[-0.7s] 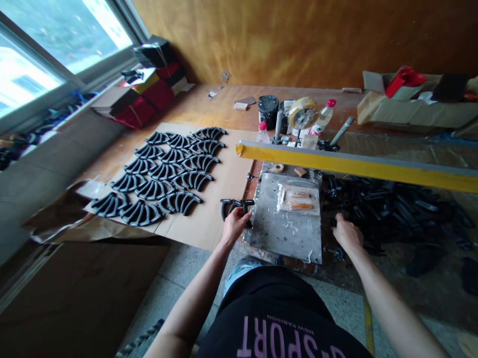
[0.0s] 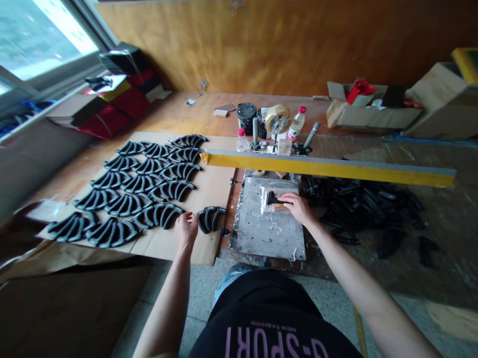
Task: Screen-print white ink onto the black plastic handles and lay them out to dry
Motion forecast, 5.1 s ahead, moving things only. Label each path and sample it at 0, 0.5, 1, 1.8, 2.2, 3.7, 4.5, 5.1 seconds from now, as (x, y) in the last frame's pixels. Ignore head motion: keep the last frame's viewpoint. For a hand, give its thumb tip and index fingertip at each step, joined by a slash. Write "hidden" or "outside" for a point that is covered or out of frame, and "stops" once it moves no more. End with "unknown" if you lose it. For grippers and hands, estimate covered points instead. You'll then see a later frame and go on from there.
screen printing frame: (310, 166) (307, 171) (276, 216) (275, 216) (285, 206) (297, 164) (275, 215) (275, 215)
small wooden squeegee: (285, 147) (285, 147) (285, 147) (280, 201) (287, 153) (287, 153) (284, 169) (279, 197)
black plastic handle: (273, 199) (276, 197) hidden hidden hidden hidden (195, 225) (195, 225)
left hand: (198, 213)/(195, 214) (230, 162)/(244, 165) (244, 211)/(240, 200) (244, 211)/(240, 203) (232, 183)/(242, 186) (218, 177)/(223, 184) (246, 215)/(241, 204) (244, 214)/(241, 206)
right hand: (285, 203)/(277, 201) (269, 219)/(264, 206) (294, 176)/(294, 161) (278, 200)/(273, 198) (308, 162)/(308, 156) (288, 202)/(282, 197) (285, 176)/(285, 163) (283, 200)/(277, 202)

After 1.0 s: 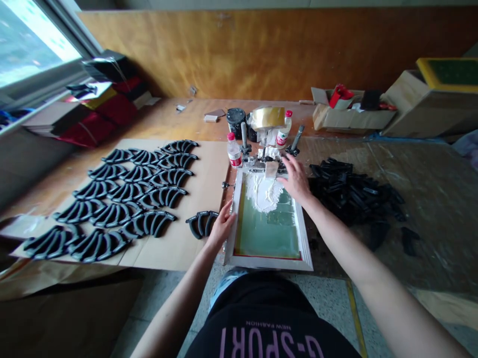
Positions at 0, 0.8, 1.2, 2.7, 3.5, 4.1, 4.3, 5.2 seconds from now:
screen printing frame: (267, 216) (267, 217) (274, 205) (286, 165) (267, 216) (267, 216) (267, 216) (287, 165)
small wooden squeegee: (271, 170) (268, 201) (272, 154) (272, 154) (271, 171) (267, 197) (269, 201) (273, 149)
black plastic handle: hidden hidden hidden (270, 200) hidden hidden hidden (252, 210)
left hand: (235, 213)/(231, 203) (236, 214)/(232, 206) (221, 186)/(231, 188) (208, 181)/(214, 187) (237, 217)/(233, 207) (236, 216)/(234, 209) (236, 217)/(233, 208) (251, 214)/(258, 219)
right hand: (282, 176)/(282, 163) (269, 200)/(263, 199) (295, 163)/(295, 157) (279, 202)/(273, 198) (274, 177)/(273, 165) (273, 200)/(267, 202) (269, 201)/(264, 200) (262, 216)/(262, 215)

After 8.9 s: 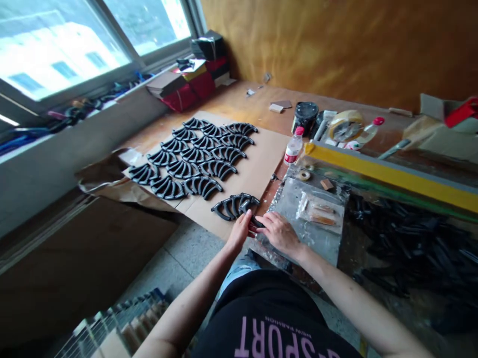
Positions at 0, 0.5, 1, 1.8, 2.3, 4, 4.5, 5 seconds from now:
black plastic handle: (231, 206) (225, 209) (220, 206) (218, 204) (218, 204) (268, 135) stops
black plastic handle: (238, 204) (232, 205) (227, 203) (226, 201) (226, 201) (273, 136) stops
black plastic handle: (245, 203) (239, 200) (233, 200) (232, 199) (232, 199) (279, 138) stops
black plastic handle: (225, 208) (218, 212) (212, 210) (210, 208) (211, 208) (262, 134) stops
black plastic handle: (218, 211) (209, 216) (203, 213) (202, 213) (203, 213) (257, 135) stops
black plastic handle: (256, 222) (252, 203) stops
left hand: (250, 210)/(253, 221) (214, 216)/(216, 228) (209, 216)/(211, 223) (226, 211)/(224, 206) (232, 211)/(226, 208) (271, 163)/(266, 154) (256, 185)/(253, 182) (272, 193)/(268, 188)
right hand: (261, 228)/(257, 219) (233, 211)/(235, 206) (229, 210)/(232, 205) (230, 209)/(234, 207) (233, 209)/(235, 203) unknown

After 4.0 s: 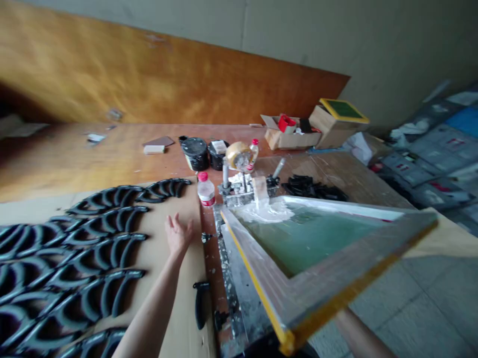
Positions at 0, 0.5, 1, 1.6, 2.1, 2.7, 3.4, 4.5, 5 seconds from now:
screen printing frame: (310, 239) (310, 239) (310, 239) (322, 232) (282, 265) (281, 266) (320, 229) (319, 224) (319, 224)
small wooden squeegee: (260, 191) (260, 191) (260, 191) (260, 191) (266, 210) (281, 246) (284, 197) stops
black plastic handle: hidden hidden (312, 225) (265, 241) hidden hidden (270, 240) hidden hidden
black plastic handle: hidden hidden hidden hidden hidden hidden hidden (308, 221) (263, 240)
left hand: (192, 220)/(177, 214) (190, 270)/(183, 268) (222, 274)/(212, 268) (240, 242)/(243, 233) (244, 275)/(230, 261) (245, 275)/(233, 263) (240, 246)/(236, 232) unknown

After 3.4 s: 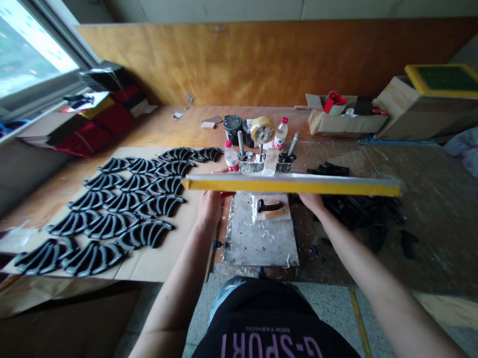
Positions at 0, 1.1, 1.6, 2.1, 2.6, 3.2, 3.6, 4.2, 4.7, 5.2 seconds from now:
screen printing frame: (284, 183) (284, 179) (284, 179) (268, 224) (265, 223) (268, 225) (286, 172) (279, 181) (279, 181) (285, 177)
small wooden squeegee: (271, 161) (271, 161) (271, 161) (271, 161) (266, 213) (267, 179) (271, 158) stops
black plastic handle: (268, 207) hidden hidden (198, 232) stops
black plastic handle: hidden (319, 206) (263, 205) hidden hidden hidden (268, 207) (191, 231) (191, 237) (191, 236)
black plastic handle: hidden hidden hidden hidden hidden hidden hidden hidden (325, 204) (263, 206)
right hand: (294, 186)/(294, 184) (314, 210)/(316, 207) (269, 212)/(263, 209) (287, 182)/(286, 169) (273, 210)/(269, 213) (268, 184)/(264, 171) (289, 195)/(288, 188) (317, 207)/(310, 205) (321, 207)/(321, 200) (272, 213)/(263, 207)

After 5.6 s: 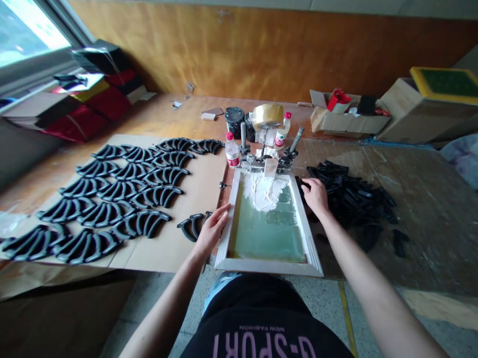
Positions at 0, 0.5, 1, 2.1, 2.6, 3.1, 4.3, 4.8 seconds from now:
screen printing frame: (267, 219) (264, 217) (265, 218) (281, 170) (281, 170) (281, 170) (264, 216) (264, 218)
small wooden squeegee: (270, 167) (266, 202) (268, 197) (271, 151) (271, 151) (271, 151) (266, 190) (267, 204)
black plastic handle: hidden hidden hidden (188, 226) (181, 234) (176, 235) stops
black plastic handle: hidden hidden hidden hidden (297, 205) (262, 202) hidden hidden
left hand: (228, 212)/(230, 206) (232, 218)/(230, 211) (231, 217)/(230, 209) (205, 227)/(216, 236) (188, 229)/(184, 243) (219, 174)/(224, 177) (232, 217)/(229, 208) (232, 216)/(230, 207)
right hand: (299, 185)/(297, 178) (271, 201)/(267, 203) (265, 199)/(261, 196) (280, 216)/(273, 215) (296, 204)/(294, 203) (259, 198)/(257, 186) (268, 192)/(265, 192) (270, 204)/(263, 205)

